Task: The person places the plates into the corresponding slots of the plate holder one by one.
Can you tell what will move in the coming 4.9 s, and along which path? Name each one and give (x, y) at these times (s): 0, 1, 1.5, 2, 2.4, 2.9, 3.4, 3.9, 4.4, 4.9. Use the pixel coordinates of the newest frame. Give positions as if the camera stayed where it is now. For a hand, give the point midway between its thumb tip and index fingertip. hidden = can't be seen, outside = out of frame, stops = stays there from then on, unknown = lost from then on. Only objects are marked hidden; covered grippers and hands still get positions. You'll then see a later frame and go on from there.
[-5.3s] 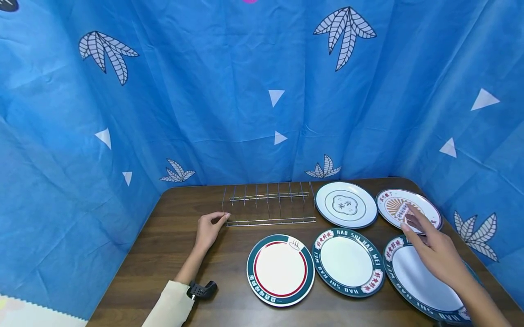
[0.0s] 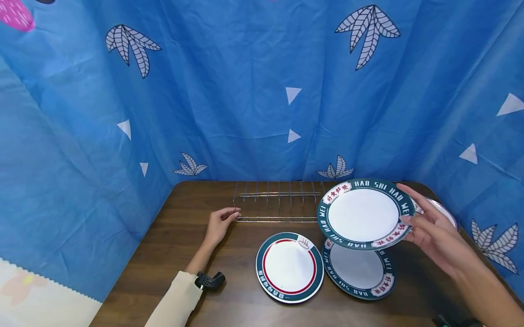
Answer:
large teal-rimmed plate with lettering: (364, 214) (315, 192) (288, 187) (271, 185) (263, 186) (255, 184) (251, 190) stops
right hand: (405, 202) (342, 172) (308, 166) (283, 163) (271, 162) (254, 159) (243, 169) (245, 169) (261, 174) (300, 177)

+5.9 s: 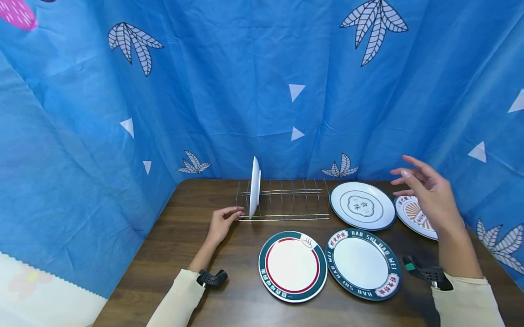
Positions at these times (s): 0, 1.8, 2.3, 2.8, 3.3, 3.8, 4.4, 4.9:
white plate with orange sunburst: (418, 216) (432, 218) (432, 215) (431, 213) (437, 196) (423, 188) (405, 181) (390, 177)
right hand: (406, 165) (468, 217) unknown

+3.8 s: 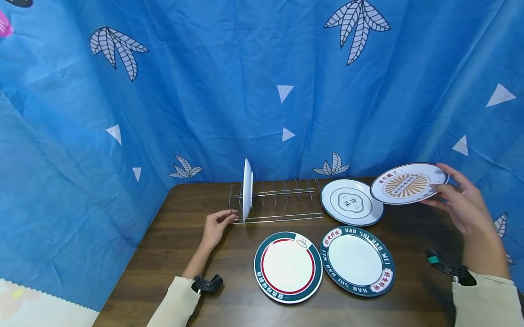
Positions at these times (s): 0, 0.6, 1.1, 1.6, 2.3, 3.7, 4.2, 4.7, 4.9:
white plate with orange sunburst: (409, 183) (392, 177) (378, 174) (356, 179) (311, 181) (263, 186) (260, 190) stops
right hand: (437, 173) (422, 165) (407, 164) (383, 168) (329, 166) (264, 169) (257, 174) stops

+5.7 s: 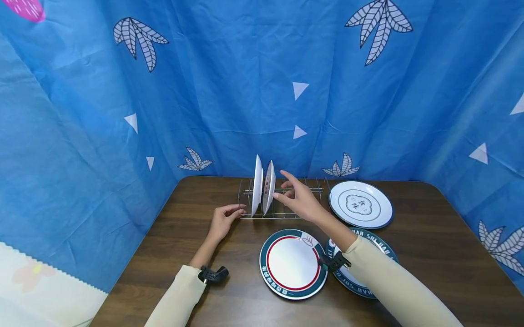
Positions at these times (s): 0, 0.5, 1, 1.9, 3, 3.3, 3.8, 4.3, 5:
small teal-rimmed plate with lettering: (359, 266) (359, 266) (359, 266) (359, 266) (359, 266) (366, 263) (367, 268) (369, 265) (370, 247)
right hand: (276, 183) (293, 197) (313, 212) (352, 239) (385, 249) (386, 255) (386, 256) (390, 246) (398, 226)

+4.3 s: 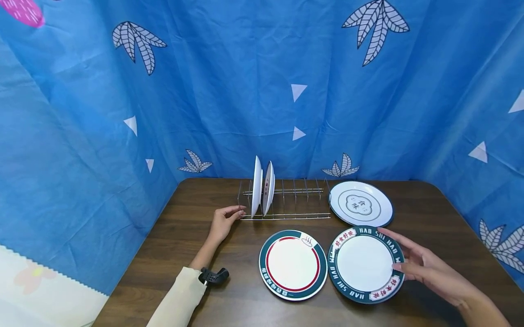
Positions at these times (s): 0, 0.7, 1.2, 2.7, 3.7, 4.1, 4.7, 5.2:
small teal-rimmed plate with lettering: (366, 264) (367, 243) (359, 235) (322, 203) (289, 187) (281, 187) (278, 190) (277, 190)
right hand: (390, 246) (397, 226) (391, 217) (347, 185) (299, 176) (285, 177) (280, 175) (278, 176)

